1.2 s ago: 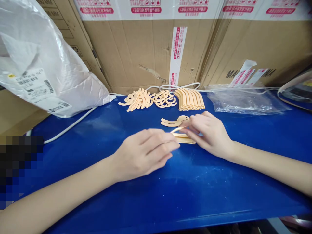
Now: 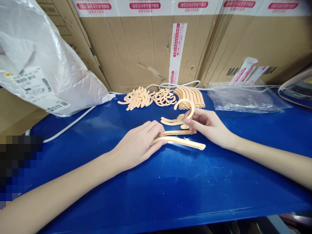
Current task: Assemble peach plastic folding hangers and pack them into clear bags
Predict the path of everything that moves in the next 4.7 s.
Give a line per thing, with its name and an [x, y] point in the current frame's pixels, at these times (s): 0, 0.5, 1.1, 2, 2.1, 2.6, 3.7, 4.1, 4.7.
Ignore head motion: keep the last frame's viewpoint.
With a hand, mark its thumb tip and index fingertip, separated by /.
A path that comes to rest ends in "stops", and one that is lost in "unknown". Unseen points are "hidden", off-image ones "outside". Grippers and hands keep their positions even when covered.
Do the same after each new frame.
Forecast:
peach plastic hanger hook: [191, 105] [189, 107] [186, 111] [182, 113] [184, 112] [186, 110] [186, 110] [185, 110] [182, 122]
long peach hanger arm: [178, 140] [180, 139] [162, 117] [157, 129] [158, 131] [155, 129] [161, 129] stops
left hand: [167, 141]/[161, 140] [166, 139]/[162, 139] [152, 114]/[149, 115] [162, 133]/[150, 136] [164, 138]/[153, 137] [155, 132]/[155, 129] [158, 134]/[167, 130] [157, 134]/[167, 129] [159, 134]/[173, 126]
right hand: [183, 121]/[186, 124] [182, 125]/[185, 127] [181, 129]/[182, 130] [178, 127]/[183, 134] [179, 123]/[181, 132] [180, 125]/[181, 119] [180, 122]/[182, 112] [180, 122]/[179, 112] [175, 134]/[174, 120]

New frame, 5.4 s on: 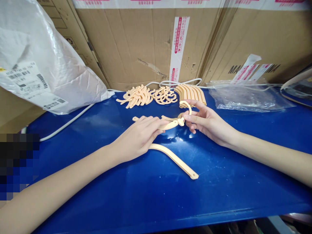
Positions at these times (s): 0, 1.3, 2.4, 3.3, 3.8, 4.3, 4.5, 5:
peach plastic hanger hook: [189, 108] [190, 110] [188, 112] [166, 103] [156, 107] [157, 106] stops
long peach hanger arm: [161, 127] [158, 127] [157, 127] [147, 131] [138, 142] [138, 142] [137, 144] [136, 147]
long peach hanger arm: [175, 158] [175, 158] [175, 158] [175, 158] [182, 134] stops
left hand: [162, 130]/[172, 125] [157, 131]/[170, 125] [154, 130]/[169, 125] [162, 127]/[159, 128] [156, 126]/[159, 121] [156, 119]/[159, 121] [159, 121]/[160, 124] [160, 123]/[161, 126]
right hand: [184, 118]/[183, 103] [181, 122]/[182, 106] [180, 123]/[177, 108] [171, 160]/[175, 142] [184, 133]/[176, 135] [180, 136]/[178, 137] [180, 135]/[179, 135] [180, 134]/[178, 134]

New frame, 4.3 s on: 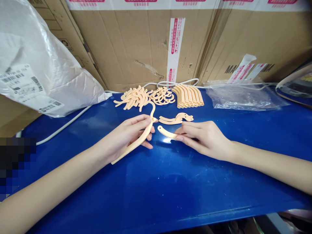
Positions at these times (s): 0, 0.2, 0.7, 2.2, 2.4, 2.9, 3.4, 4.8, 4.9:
peach plastic hanger hook: [154, 107] [156, 109] [156, 109] [159, 113] [159, 112] [160, 112] [162, 112] [166, 116] [166, 116]
long peach hanger arm: [136, 144] [135, 146] [134, 149] [136, 155] [136, 155] [136, 153] [136, 154] stops
left hand: [154, 120]/[156, 123] [156, 122]/[157, 125] [158, 125]/[158, 127] [160, 132]/[159, 133] [162, 131]/[159, 132] [162, 131]/[158, 132] [163, 133]/[160, 134] [163, 137]/[166, 135] [163, 137]/[166, 136]
right hand: [178, 137]/[176, 138] [178, 136]/[176, 136] [177, 135]/[176, 135] [175, 138]/[176, 135] [176, 141]/[177, 137] [174, 143]/[178, 139] [174, 144]/[185, 142] stops

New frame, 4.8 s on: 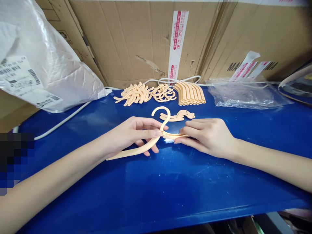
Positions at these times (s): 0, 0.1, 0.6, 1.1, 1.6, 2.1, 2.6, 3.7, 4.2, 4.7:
peach plastic hanger hook: [168, 111] [168, 111] [168, 109] [169, 111] [170, 111] [170, 112] [177, 117] [181, 126] [179, 120] [181, 112]
long peach hanger arm: [137, 151] [137, 151] [139, 151] [139, 151] [139, 151] [140, 151] [134, 139] [141, 141] [141, 142] [165, 148]
long peach hanger arm: [185, 136] [185, 136] [185, 138] [186, 139] [187, 139] [186, 138] [186, 135] [185, 131] [182, 127] [188, 115]
left hand: [165, 133]/[168, 131] [164, 133]/[167, 132] [166, 133]/[167, 131] [166, 134]/[167, 133] [168, 135]/[168, 133] [168, 137]/[168, 137] [165, 142]/[165, 137] [169, 152]/[168, 143] [171, 150]/[171, 140] [171, 151]/[170, 143]
right hand: [177, 141]/[185, 137] [177, 141]/[185, 138] [177, 143]/[186, 139] [177, 144]/[189, 141] [177, 145]/[189, 142] [177, 143]/[186, 143] [174, 143]/[186, 138] [174, 151]/[174, 122] [175, 146]/[176, 121] [180, 126]/[182, 122]

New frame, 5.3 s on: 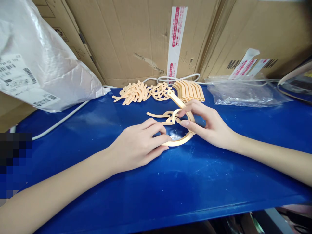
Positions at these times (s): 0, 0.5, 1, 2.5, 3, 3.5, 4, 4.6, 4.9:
peach plastic hanger hook: [177, 112] [180, 109] [181, 113] [182, 111] [184, 110] [180, 109] stops
long peach hanger arm: [170, 144] [176, 134] [179, 132] [179, 129] [182, 126] [180, 129] [180, 132] stops
small peach hanger clip: [164, 124] [164, 122] [149, 126] [152, 120] [149, 127] [156, 128] [156, 132] [156, 136] [156, 135]
small peach hanger clip: [164, 115] [164, 115] [150, 118] hidden hidden [137, 122] stops
left hand: [166, 144]/[168, 142] [169, 146]/[167, 122] [159, 133]/[145, 121] [145, 119]/[156, 117] [158, 126]/[154, 121] [160, 129]/[153, 135] [157, 133]/[153, 140] [167, 140]/[152, 140] [167, 139]/[152, 140]
right hand: [180, 122]/[179, 118] [189, 112]/[183, 114] [189, 114]/[185, 117] [177, 134]/[179, 130] [177, 129]/[177, 123] [177, 132]/[170, 125] [177, 134]/[168, 127] [177, 138]/[168, 130] [178, 137]/[168, 129]

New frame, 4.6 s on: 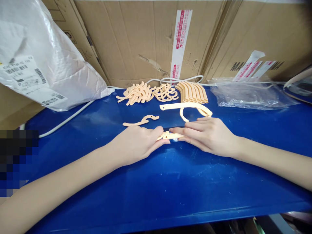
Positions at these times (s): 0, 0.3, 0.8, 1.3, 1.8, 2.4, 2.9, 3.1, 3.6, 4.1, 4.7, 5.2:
peach plastic hanger hook: [182, 111] [182, 111] [183, 111] [182, 112] [180, 115] [179, 117] [179, 117] [179, 117] [179, 114] [176, 116] [177, 117] [178, 122]
long peach hanger arm: [187, 105] [188, 105] [188, 105] [188, 106] [185, 110] [184, 113] [184, 113] [185, 113] [185, 111] [181, 111] [180, 112] [178, 117]
small peach hanger clip: [160, 136] [160, 135] [160, 136] [160, 136] [160, 138] [160, 138] [160, 138] [160, 139] [159, 139] stops
left hand: [171, 140]/[156, 140] [171, 139]/[155, 140] [170, 139]/[152, 139] [167, 140]/[150, 137] [167, 141]/[149, 139] [167, 140]/[150, 138] [168, 139]/[149, 140] [168, 139]/[148, 141] [168, 140]/[148, 142] [169, 144]/[157, 142] stops
right hand: [181, 139]/[171, 131] [181, 138]/[171, 130] [181, 137]/[173, 129] [182, 139]/[172, 130] [182, 140]/[171, 132] [181, 140]/[169, 133] [182, 140]/[169, 133] [182, 140]/[170, 133] [181, 140]/[170, 133] [180, 141]/[170, 135] [184, 131]/[181, 129] [186, 117]/[182, 123]

